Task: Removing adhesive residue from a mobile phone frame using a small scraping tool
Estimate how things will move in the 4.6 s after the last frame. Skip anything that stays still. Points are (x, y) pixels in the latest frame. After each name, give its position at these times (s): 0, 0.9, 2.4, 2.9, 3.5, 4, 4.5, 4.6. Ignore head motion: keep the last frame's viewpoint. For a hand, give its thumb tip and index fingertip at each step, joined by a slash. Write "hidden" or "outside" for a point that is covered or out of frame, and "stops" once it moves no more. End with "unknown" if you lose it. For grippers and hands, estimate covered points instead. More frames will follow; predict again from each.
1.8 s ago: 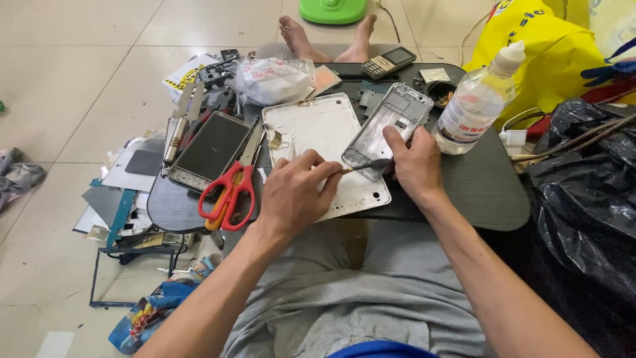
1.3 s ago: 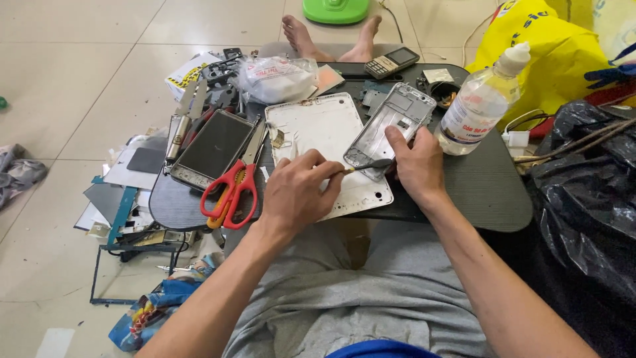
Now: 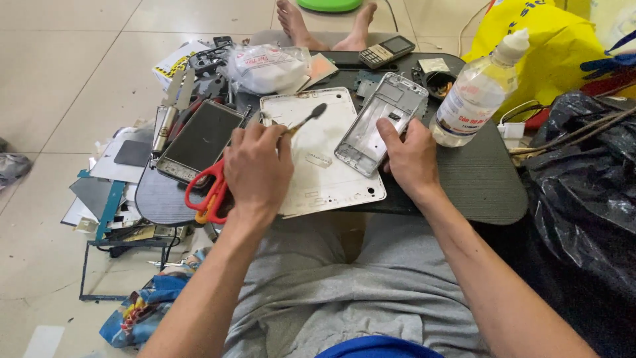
yellow and black toothbrush: (281, 136) (297, 163) stops
small flat metal scraping tool: hidden (327, 144) (336, 145) (342, 148) (345, 150) (358, 180) (371, 208) (368, 217)
left hand: (284, 135)/(285, 132) (347, 147)/(337, 151) (360, 157)/(359, 160) (363, 160)/(360, 163) (365, 159)/(363, 162) (371, 166)/(370, 170) (365, 188)/(380, 182) (364, 192)/(380, 185)

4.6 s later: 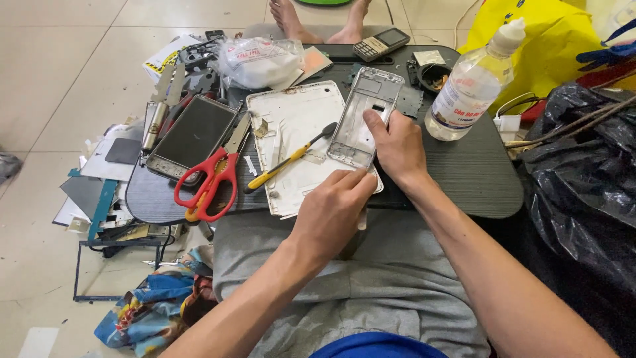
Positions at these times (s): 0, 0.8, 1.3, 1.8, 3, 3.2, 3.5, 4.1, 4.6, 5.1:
small flat metal scraping tool: (363, 214) (357, 203) (345, 194) (357, 197) (347, 189) (344, 188) (338, 172) (340, 173) (337, 168) (332, 161)
left hand: (359, 189)/(375, 181) (353, 188)/(370, 177) (358, 177)/(363, 179) (359, 178)/(369, 176) (360, 172)/(364, 175) (359, 178)/(363, 179) (356, 171)/(357, 172) (357, 173)/(355, 173) (359, 172)/(357, 170) (358, 167)/(354, 166)

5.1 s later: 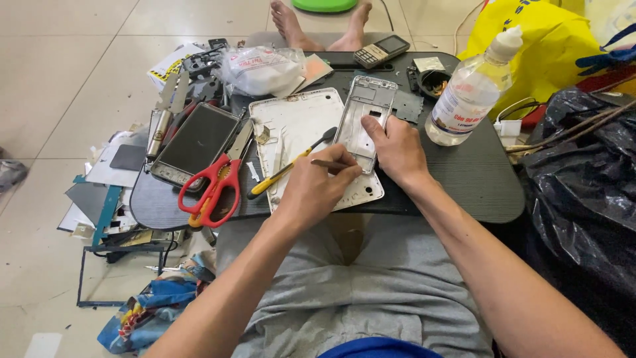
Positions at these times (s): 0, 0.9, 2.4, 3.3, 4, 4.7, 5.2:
silver phone frame: (365, 123) (364, 124) (365, 123) (372, 119) (352, 123) stops
small flat metal scraping tool: (334, 165) (333, 160) (336, 153) (337, 148) (329, 147) (335, 150) (338, 151)
left hand: (359, 171)/(356, 170) (360, 169)/(356, 168) (359, 163)/(358, 165) (362, 160)/(358, 156) (358, 157)/(354, 156) (361, 157)/(357, 156) (364, 158)/(358, 157)
right hand: (368, 118)/(378, 144) (367, 120)/(377, 144) (365, 119)/(377, 142) (363, 119)/(390, 117) (357, 119)/(376, 137) stops

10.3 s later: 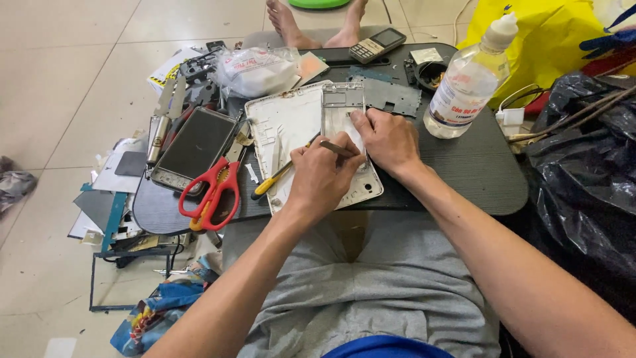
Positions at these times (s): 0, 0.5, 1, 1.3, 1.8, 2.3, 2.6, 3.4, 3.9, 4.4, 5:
silver phone frame: (344, 125) (345, 125) (344, 126) (344, 125) (343, 125) (344, 125) (344, 126) (344, 126) (350, 124) (367, 119) (364, 125)
small flat metal scraping tool: (339, 150) (341, 151) (340, 151) (339, 151) (339, 149) (342, 150) (341, 150) (336, 147) (325, 141) (244, 101) (268, 122)
left hand: (364, 159)/(358, 157) (365, 157)/(359, 157) (361, 158)/(355, 158) (362, 156)/(357, 157) (363, 158)/(359, 158) (365, 159)/(359, 158) (365, 158)/(358, 157) (362, 157)/(357, 157) (355, 151)/(348, 152) (266, 114)/(262, 126) (283, 143)/(274, 141)
right hand: (352, 114)/(369, 137) (354, 115)/(372, 137) (353, 115)/(370, 137) (353, 115)/(371, 136) (353, 115)/(371, 137) (353, 115)/(372, 137) (353, 115)/(372, 137) (352, 115)/(372, 138) (359, 111)/(374, 134) (378, 103)/(381, 115) (367, 120)/(376, 127)

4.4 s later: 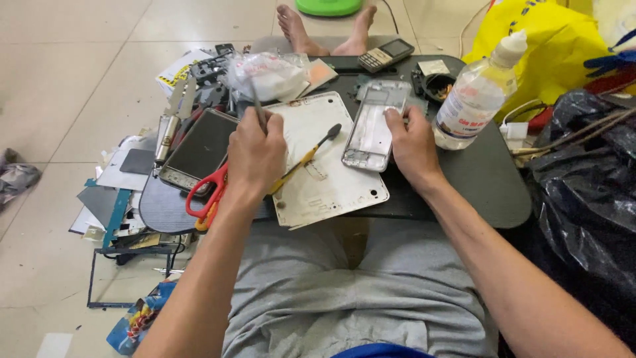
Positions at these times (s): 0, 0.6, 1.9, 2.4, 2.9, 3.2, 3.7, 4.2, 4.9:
silver phone frame: (377, 125) (373, 131) (356, 141) stops
small flat metal scraping tool: (257, 104) (280, 126) (271, 131) stops
left hand: (278, 118)/(273, 129) (293, 146)/(283, 144) (366, 164)/(362, 161) (367, 166)/(362, 167) (368, 163)/(362, 165) (369, 164)/(362, 165) (369, 168)/(361, 169) stops
right hand: (388, 110)/(391, 122) (377, 126)/(385, 134) (364, 132)/(374, 137) (364, 130)/(377, 140) stops

